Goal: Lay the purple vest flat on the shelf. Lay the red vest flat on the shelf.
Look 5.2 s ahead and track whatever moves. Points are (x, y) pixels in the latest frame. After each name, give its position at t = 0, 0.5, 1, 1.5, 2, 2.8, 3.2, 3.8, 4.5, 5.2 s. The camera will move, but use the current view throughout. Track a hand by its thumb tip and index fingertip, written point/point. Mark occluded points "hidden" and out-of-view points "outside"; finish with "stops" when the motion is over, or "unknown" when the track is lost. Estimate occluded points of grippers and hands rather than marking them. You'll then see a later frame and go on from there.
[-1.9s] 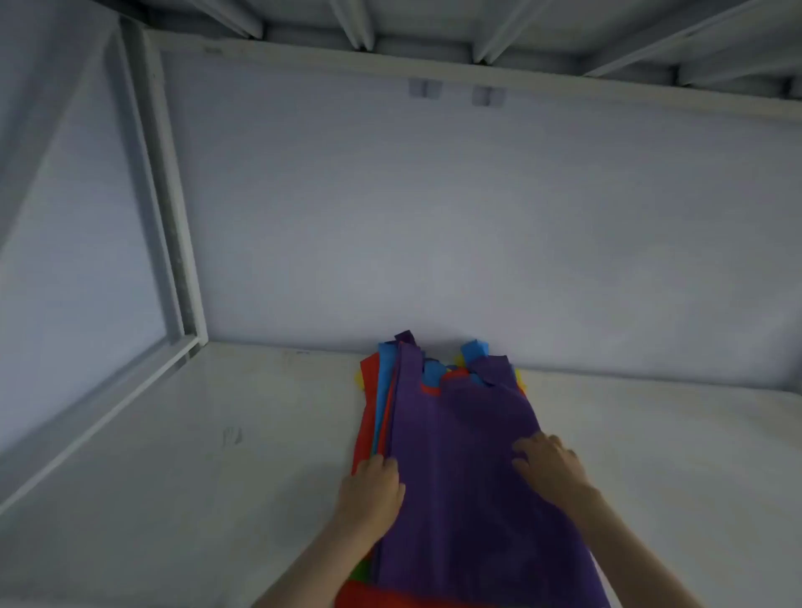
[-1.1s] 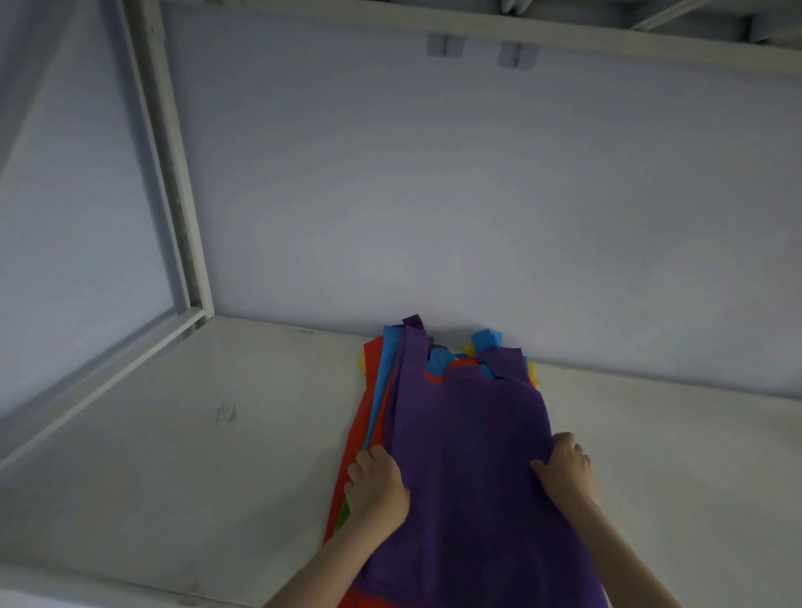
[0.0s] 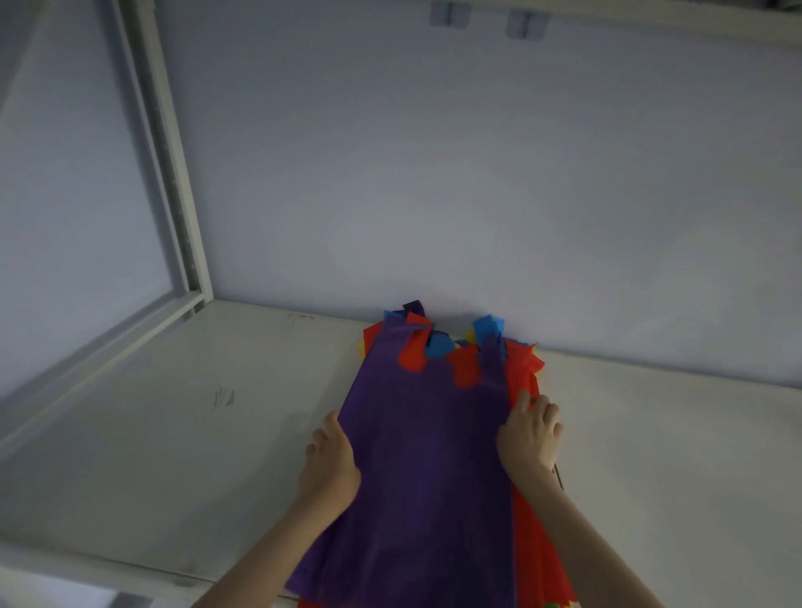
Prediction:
purple vest-shaped bag: (424, 476) (402, 477) (274, 453) (205, 429) (204, 421) (214, 435) (200, 418) stops
red vest-shaped bag: (533, 527) (533, 527) (533, 527) (533, 527) (533, 527) (533, 527) (533, 527) (533, 527) (449, 470) (452, 459)
left hand: (338, 458)/(329, 407) (316, 458)/(309, 439) (189, 400)/(194, 389) (107, 387)/(119, 380) (126, 367)/(143, 350) (122, 405)/(124, 400) (237, 395)/(245, 385) (378, 445)/(357, 426) (373, 448)/(357, 429) (376, 439)/(369, 419)
right hand: (514, 422)/(528, 392) (476, 437)/(500, 428) (355, 372)/(376, 357) (288, 367)/(302, 364) (289, 373)/(305, 353) (293, 385)/(309, 371) (403, 366)/(409, 371) (511, 422)/(543, 411) (510, 419)/(527, 398) (511, 406)/(536, 389)

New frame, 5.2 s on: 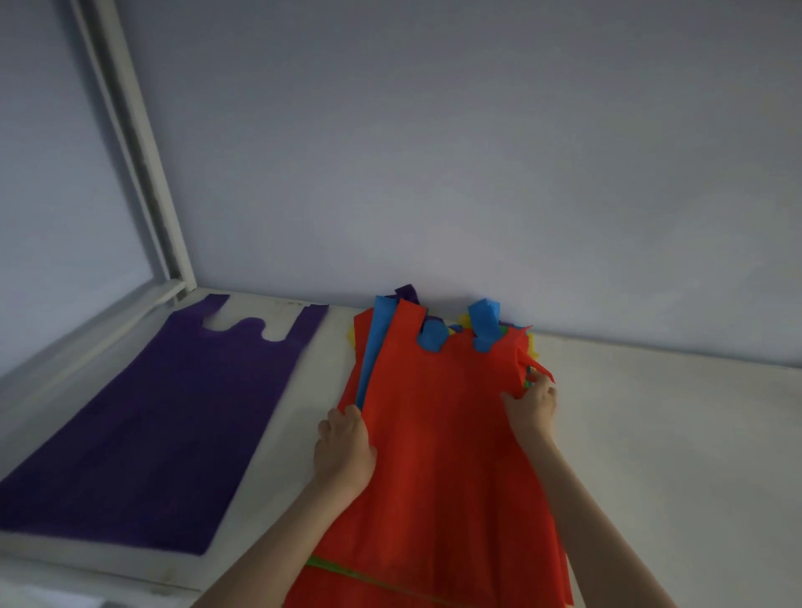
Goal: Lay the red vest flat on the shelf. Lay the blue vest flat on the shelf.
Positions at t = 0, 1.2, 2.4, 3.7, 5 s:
red vest-shaped bag: (445, 451) (540, 478) (697, 492) stops
blue vest-shaped bag: (376, 336) (376, 336) (376, 336) (444, 439) (488, 454)
left hand: (364, 433)/(357, 412) (477, 413)/(464, 409) (625, 475)/(588, 443) (366, 430)/(350, 415) (413, 443)/(382, 430)
right hand: (508, 395)/(534, 376) (609, 426)/(609, 419) (730, 449)/(749, 442) (501, 390)/(516, 375) (540, 399)/(543, 398)

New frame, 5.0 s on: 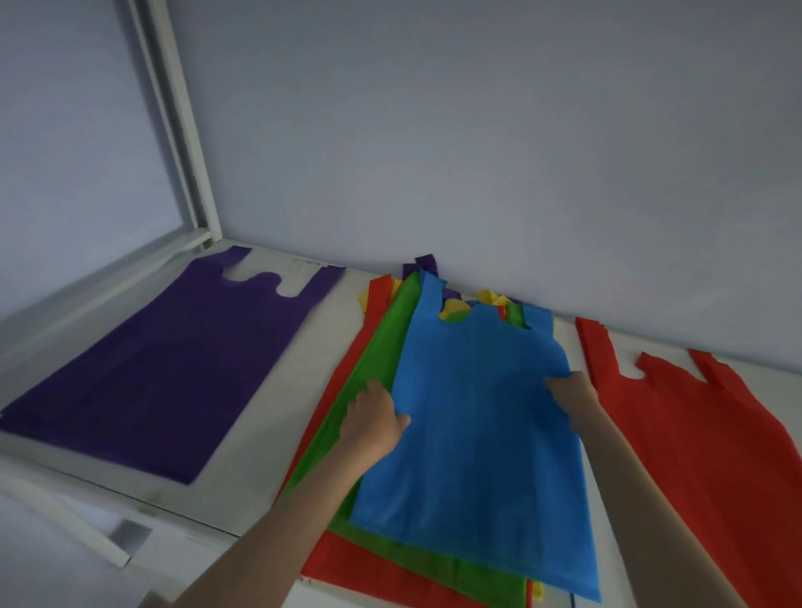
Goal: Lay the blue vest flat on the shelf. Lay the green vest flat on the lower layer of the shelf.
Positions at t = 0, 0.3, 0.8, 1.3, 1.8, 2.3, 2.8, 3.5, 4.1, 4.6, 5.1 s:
blue vest-shaped bag: (482, 432) (480, 436) (500, 455) outside outside (783, 386) stops
green vest-shaped bag: (370, 382) (370, 382) (370, 382) (370, 382) (370, 382) (370, 382) (370, 382) (370, 382) (425, 433) stops
left hand: (405, 411)/(377, 395) (411, 403)/(393, 387) (472, 399)/(438, 360) outside outside outside (669, 453)/(639, 432) (359, 400)/(337, 373) stops
right hand: (549, 385)/(553, 385) (557, 376)/(557, 370) (604, 394)/(593, 371) outside outside outside (725, 403)/(704, 389) (525, 366)/(535, 351) (509, 368)/(502, 323) (518, 384)/(512, 366) (510, 364)/(512, 338)

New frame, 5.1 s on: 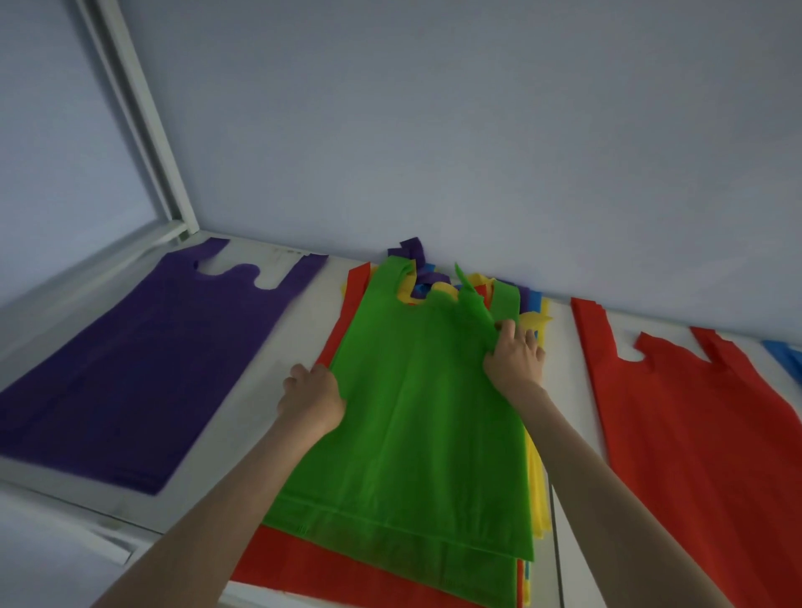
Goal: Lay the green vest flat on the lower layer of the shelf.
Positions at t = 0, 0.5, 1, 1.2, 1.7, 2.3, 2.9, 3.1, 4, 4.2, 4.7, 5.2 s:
green vest-shaped bag: (416, 424) (416, 425) (449, 452) (466, 459) (478, 466) (469, 479) outside outside outside (139, 606) (215, 537) (179, 552)
left hand: (335, 394)/(318, 366) (334, 395)/(317, 369) (363, 409)/(334, 383) (375, 422)/(347, 392) (385, 434)/(358, 415) (375, 432)/(385, 432) outside/(150, 536) outside outside (152, 533)/(163, 522) (204, 500)/(206, 489) (163, 522)/(176, 502)
right hand: (500, 352)/(503, 324) (498, 347)/(522, 314) (537, 371)/(563, 359) (556, 379)/(588, 364) (552, 382)/(561, 395) (540, 389)/(554, 381) (395, 562)/(412, 513) outside outside/(232, 606) (265, 510)/(272, 503) (311, 485)/(310, 481) (283, 507)/(286, 492)

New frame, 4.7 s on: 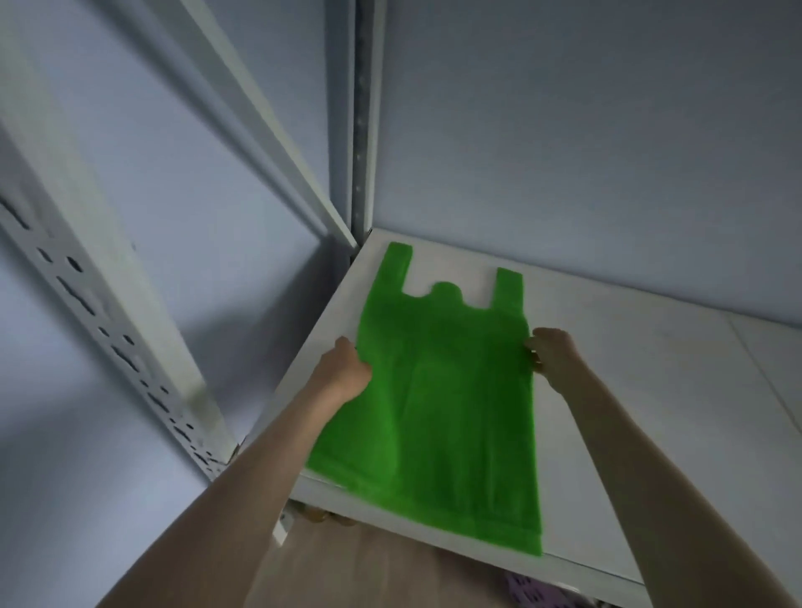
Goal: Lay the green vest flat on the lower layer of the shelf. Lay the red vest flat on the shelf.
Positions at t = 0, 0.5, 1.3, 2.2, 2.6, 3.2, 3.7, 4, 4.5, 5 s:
green vest-shaped bag: (439, 401) (529, 349) stops
left hand: (361, 360)/(352, 350) (354, 347)/(356, 325) unknown
right hand: (529, 354)/(521, 350) (573, 348)/(549, 332) unknown

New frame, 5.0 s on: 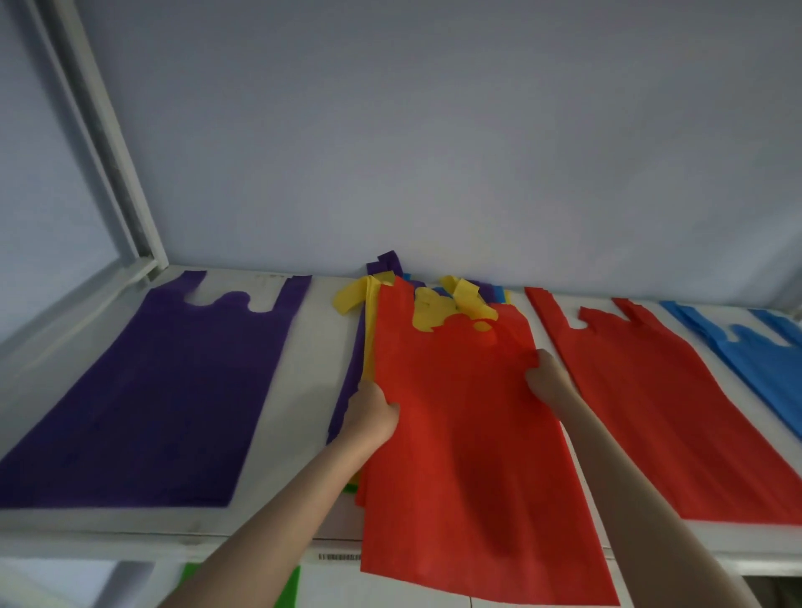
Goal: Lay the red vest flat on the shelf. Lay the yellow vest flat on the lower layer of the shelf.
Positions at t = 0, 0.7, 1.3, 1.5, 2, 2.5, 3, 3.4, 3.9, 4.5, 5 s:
red vest-shaped bag: (474, 445) (694, 425) (656, 411) (659, 411) (660, 414) (664, 405) stops
yellow vest-shaped bag: (434, 310) (434, 310) (434, 310) (434, 310) (434, 310) (434, 310) (434, 310) (441, 394) stops
left hand: (393, 398)/(378, 389) (612, 357)/(596, 351) (590, 387)/(567, 385) (591, 384)/(570, 391) (588, 384)/(571, 386) (573, 374)/(548, 369) (430, 369)/(406, 352) (387, 389)/(361, 366) stops
right hand: (534, 372)/(533, 356) (716, 359)/(716, 357) (690, 368)/(682, 368) (691, 369)/(701, 372) (688, 361)/(685, 371) (693, 353)/(690, 342) (520, 342)/(521, 341) (473, 346)/(468, 337) (493, 335)/(491, 319) (496, 339)/(492, 324) (486, 340)/(482, 323)

